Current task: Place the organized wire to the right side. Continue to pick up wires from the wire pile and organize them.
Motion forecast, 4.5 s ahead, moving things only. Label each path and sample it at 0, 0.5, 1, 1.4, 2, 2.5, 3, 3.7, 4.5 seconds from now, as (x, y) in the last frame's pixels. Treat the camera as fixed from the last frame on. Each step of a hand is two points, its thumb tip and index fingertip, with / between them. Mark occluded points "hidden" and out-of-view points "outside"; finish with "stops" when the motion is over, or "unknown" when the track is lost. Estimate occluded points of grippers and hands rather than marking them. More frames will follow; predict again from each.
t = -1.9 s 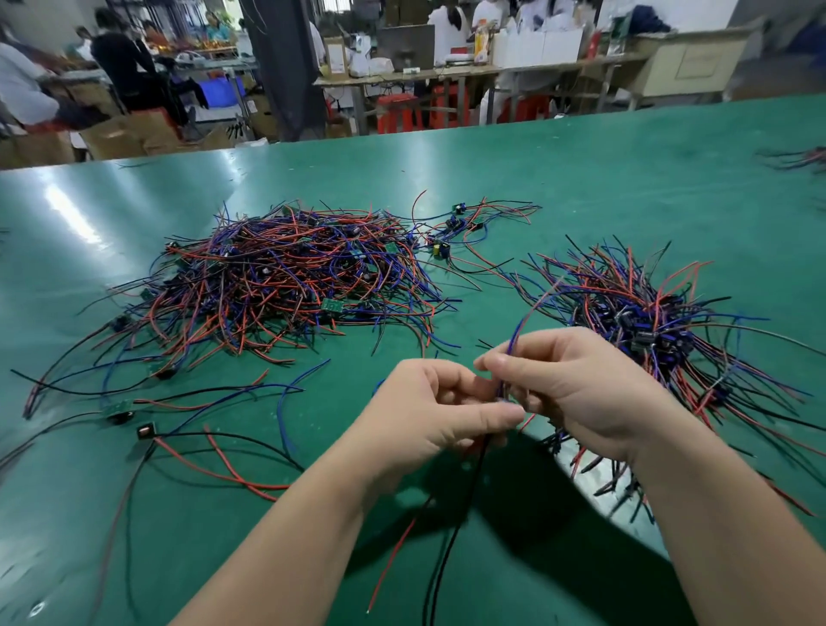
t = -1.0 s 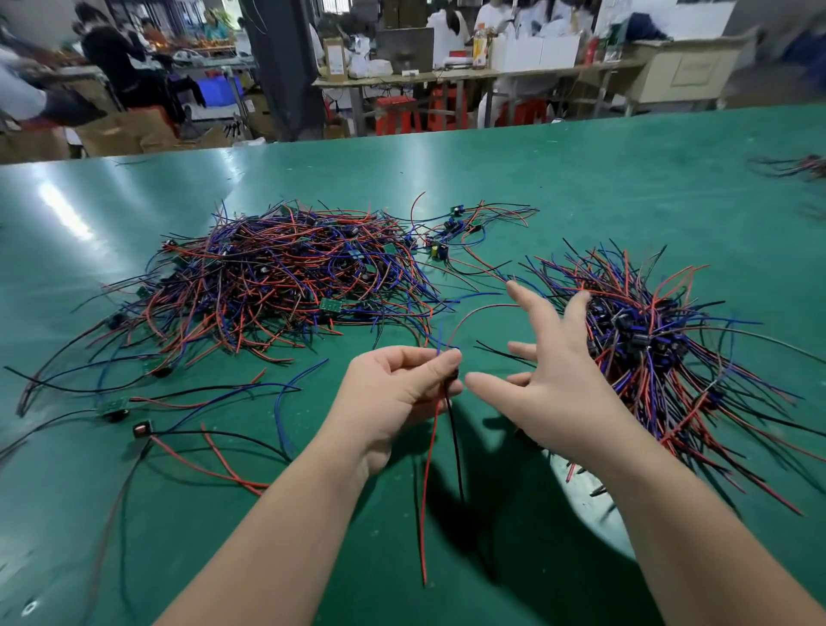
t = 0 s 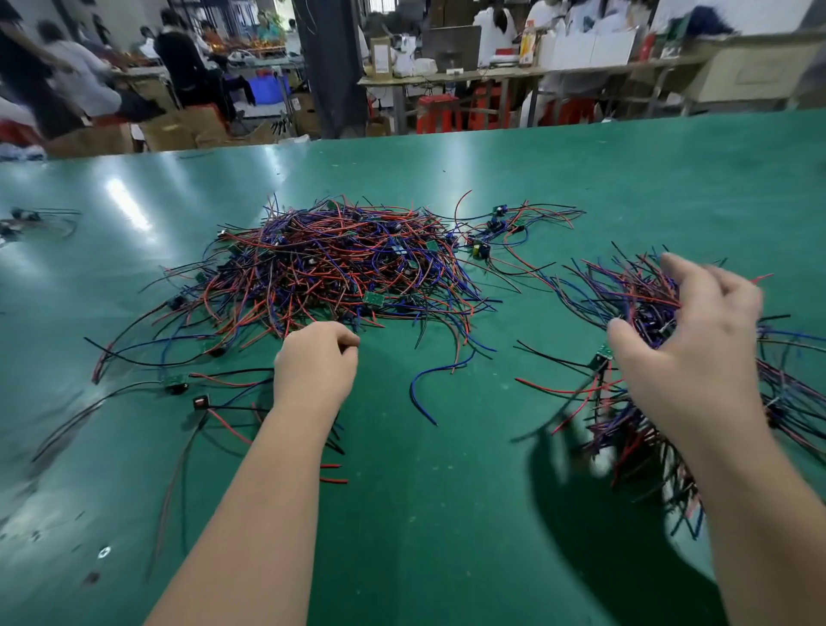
small circuit module with colored wires: hidden hidden hidden hidden hidden hidden (320, 285) (538, 327) (514, 367)
left hand: (348, 339)/(356, 334) (335, 317)/(344, 304) (344, 288)/(352, 274) (339, 344)/(329, 335) (323, 338)/(289, 314) (300, 317)/(302, 301) (324, 255)/(311, 238) (463, 315)/(502, 327) (508, 356)/(518, 365)
right hand: (617, 320)/(662, 260) (595, 326)/(601, 281) (532, 364)/(554, 332) (561, 371)/(595, 348) (550, 369)/(571, 327) (544, 365)/(553, 329) (548, 344)/(530, 335) (529, 323)/(517, 312) (529, 357)/(513, 348)

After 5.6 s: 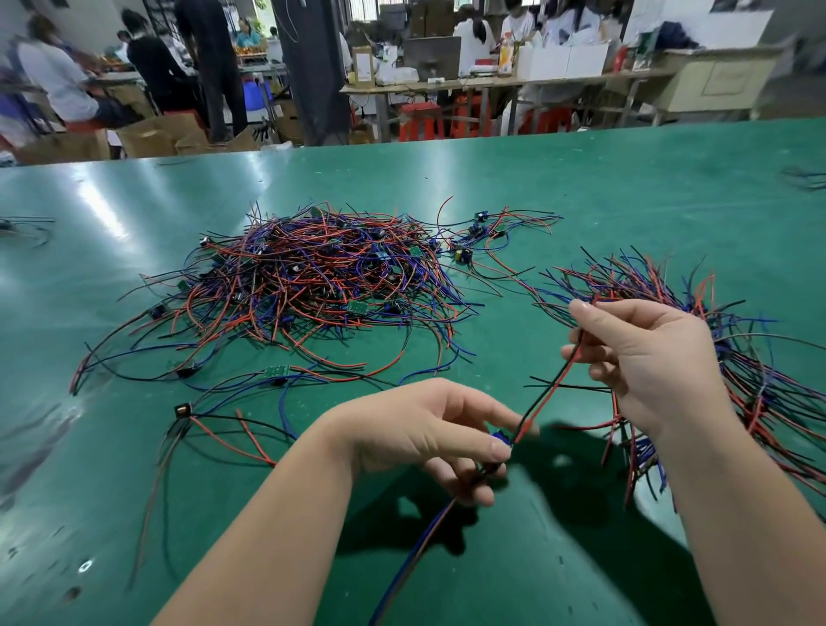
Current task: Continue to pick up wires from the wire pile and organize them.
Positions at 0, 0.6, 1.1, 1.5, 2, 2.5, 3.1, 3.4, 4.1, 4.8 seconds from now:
small circuit module with colored wires: (497, 449) (457, 321) (516, 376) (527, 480) (487, 384) (615, 333) (634, 369) (634, 369) (634, 369) hidden
small circuit module with colored wires: (276, 376) (276, 376) (276, 376) (276, 376) (276, 376) (276, 376) (299, 370) (310, 367) (469, 371) (512, 354)
left hand: (508, 450)/(537, 431) (492, 346)/(455, 327) (501, 363)/(493, 346) (539, 474)/(531, 457) (491, 372)/(482, 369) (372, 346)/(392, 323) (334, 357)/(342, 328) (322, 368)/(342, 341) (481, 335)/(469, 284) (528, 365)/(519, 379)
right hand: (571, 300)/(588, 312) (499, 354)/(483, 347) (515, 337)/(502, 345) (543, 320)/(544, 321) (494, 357)/(504, 323) (593, 331)/(593, 302) (507, 368)/(495, 354) (506, 366)/(492, 357) (471, 355)/(466, 355) (515, 334)/(497, 329)

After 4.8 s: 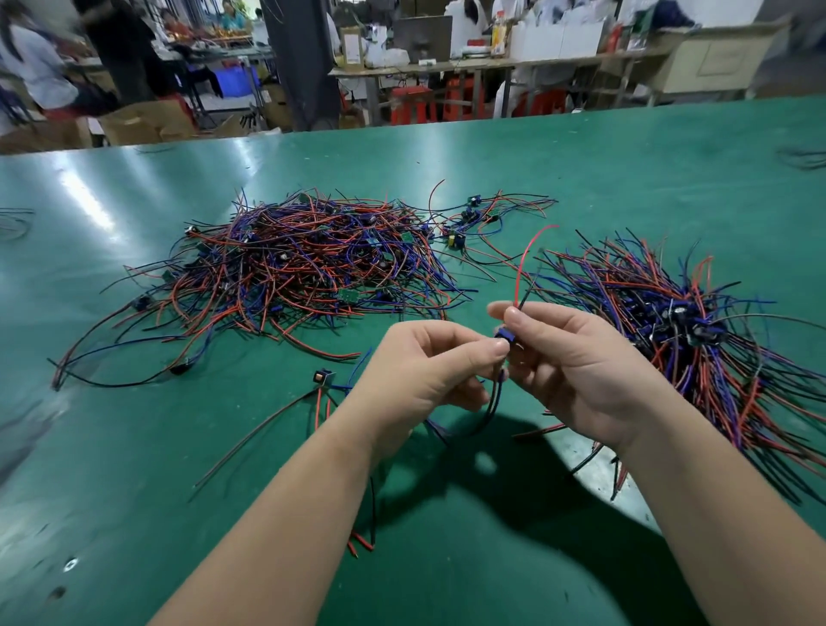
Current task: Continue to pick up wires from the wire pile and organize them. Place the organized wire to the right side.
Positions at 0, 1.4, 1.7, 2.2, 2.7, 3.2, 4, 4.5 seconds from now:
small circuit module with colored wires: (503, 339) (487, 312) (537, 329) (514, 352) (522, 411) (532, 443) (462, 337) (586, 286)
left hand: (521, 351)/(512, 366) (480, 317)/(497, 319) (546, 378)/(536, 347) (532, 365)/(520, 368) (538, 412)/(526, 412) (542, 447)/(537, 447) (464, 319)/(460, 330) (417, 331)/(424, 335)
right hand: (508, 319)/(489, 314) (504, 345)/(491, 306) (538, 298)/(523, 293) (512, 330)/(499, 318) (536, 313)/(527, 316) (565, 281)/(583, 278) (513, 316)/(531, 258) (559, 282)/(567, 252)

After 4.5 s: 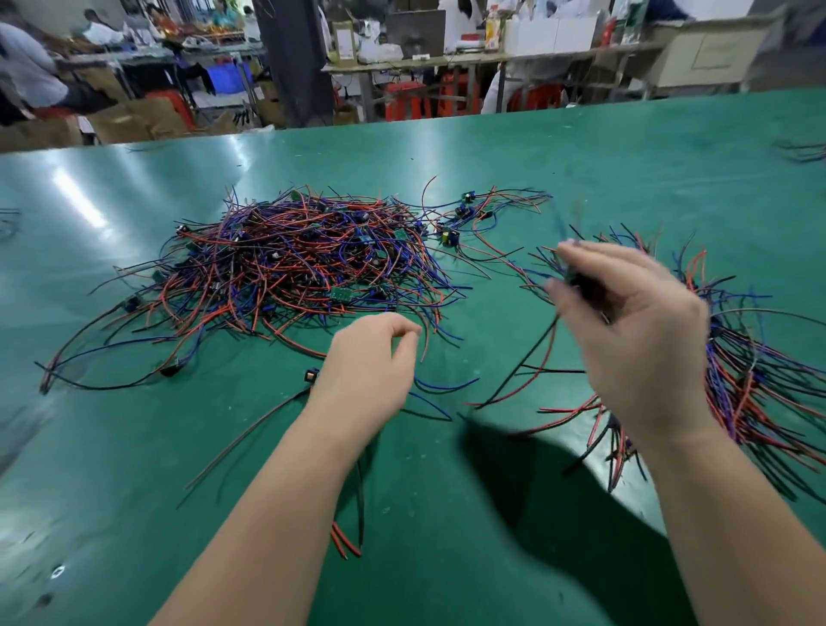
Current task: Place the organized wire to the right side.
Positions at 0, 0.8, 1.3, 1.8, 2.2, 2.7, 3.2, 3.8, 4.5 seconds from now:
small circuit module with colored wires: (312, 376) (316, 381) (427, 341) (445, 344) (459, 371) (474, 371) (496, 387) (505, 468) (465, 305)
left hand: (410, 330)/(418, 333) (304, 372)/(333, 355) (445, 316)/(438, 294) (445, 323)/(461, 311) (471, 342)/(479, 325) (469, 337)/(498, 319) (503, 373)/(503, 373) (520, 461)/(541, 451) (464, 316)/(448, 300)
right hand: (553, 279)/(561, 247) (545, 324)/(537, 307) (474, 366)/(467, 332) (455, 379)/(440, 305) (471, 367)/(459, 344) (493, 337)/(492, 335) (490, 337)/(496, 348) (556, 285)/(559, 294) (482, 330)/(466, 318)

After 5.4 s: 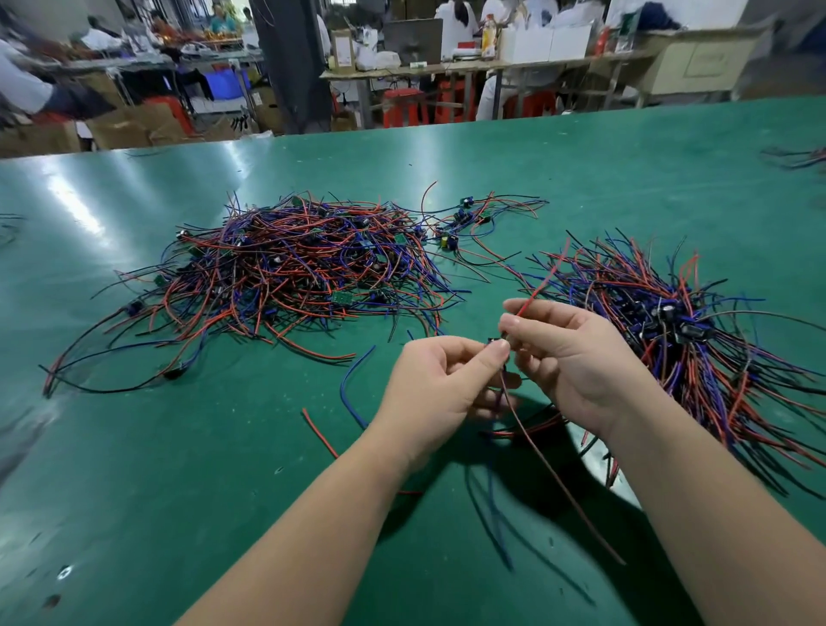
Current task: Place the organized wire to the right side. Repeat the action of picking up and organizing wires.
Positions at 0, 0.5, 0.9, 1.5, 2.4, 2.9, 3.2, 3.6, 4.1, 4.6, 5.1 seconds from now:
small circuit module with colored wires: (499, 351) (529, 442) (484, 416) (570, 293) hidden hidden hidden hidden hidden hidden hidden
small circuit module with colored wires: (341, 298) (341, 298) (341, 298) (339, 307) (337, 318) (337, 244) (430, 278) (472, 301) (497, 348) (504, 375) (506, 446)
left hand: (504, 346)/(509, 366) (541, 442)/(535, 468) (497, 403)/(490, 429) (386, 309)/(383, 299) (347, 322)/(335, 314) (330, 249)/(338, 247) (421, 284)/(436, 289) (464, 309)/(472, 312) (485, 339)/(525, 386) (509, 357)/(523, 374) (528, 429)/(546, 418)
right hand: (506, 323)/(504, 307) (569, 276)/(563, 295) (594, 276)/(583, 277) (552, 299)/(549, 270) (509, 344)/(492, 332) (487, 348)/(469, 343) (470, 334)/(455, 319) (494, 329)/(493, 262) (519, 324)/(485, 311) (500, 350)/(501, 360) (553, 291)/(559, 294)

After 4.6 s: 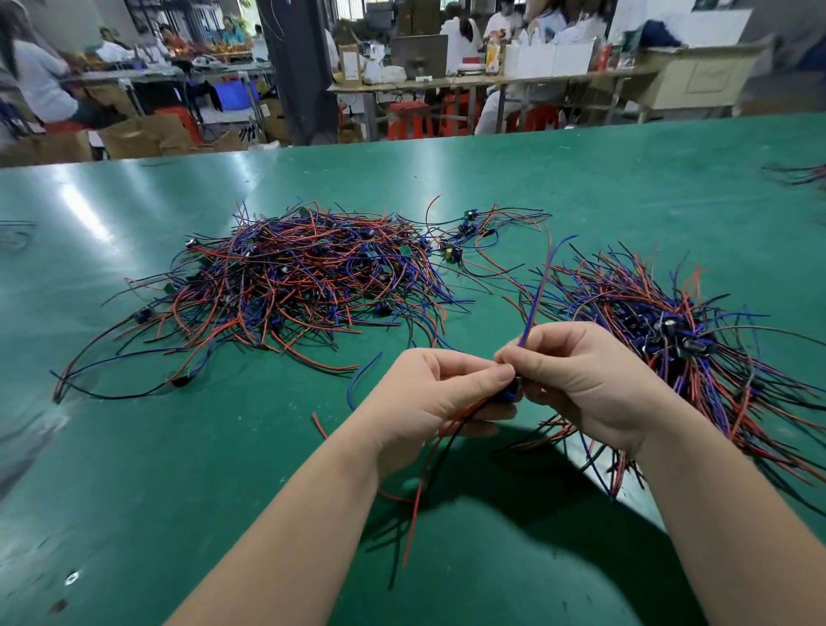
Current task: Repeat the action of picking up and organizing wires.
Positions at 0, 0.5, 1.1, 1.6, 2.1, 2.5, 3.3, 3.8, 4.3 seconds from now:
small circuit module with colored wires: (508, 387) (509, 457) (480, 328) (515, 343) (508, 413) (513, 477) (555, 345) hidden hidden
left hand: (513, 369)/(527, 385) (531, 440)/(549, 430) (482, 331)/(456, 318) (495, 370)/(515, 336) (518, 402)/(516, 410) (529, 470)/(525, 469) (387, 313)/(393, 315) (285, 331)/(293, 334) (294, 341)/(302, 346)
right hand: (504, 361)/(505, 371) (556, 304)/(562, 307) (514, 353)/(508, 329) (517, 327)/(515, 321) (524, 317)/(528, 328) (646, 279)/(642, 276) (544, 353)/(536, 334) (547, 343)/(534, 328) (537, 343)/(521, 334)

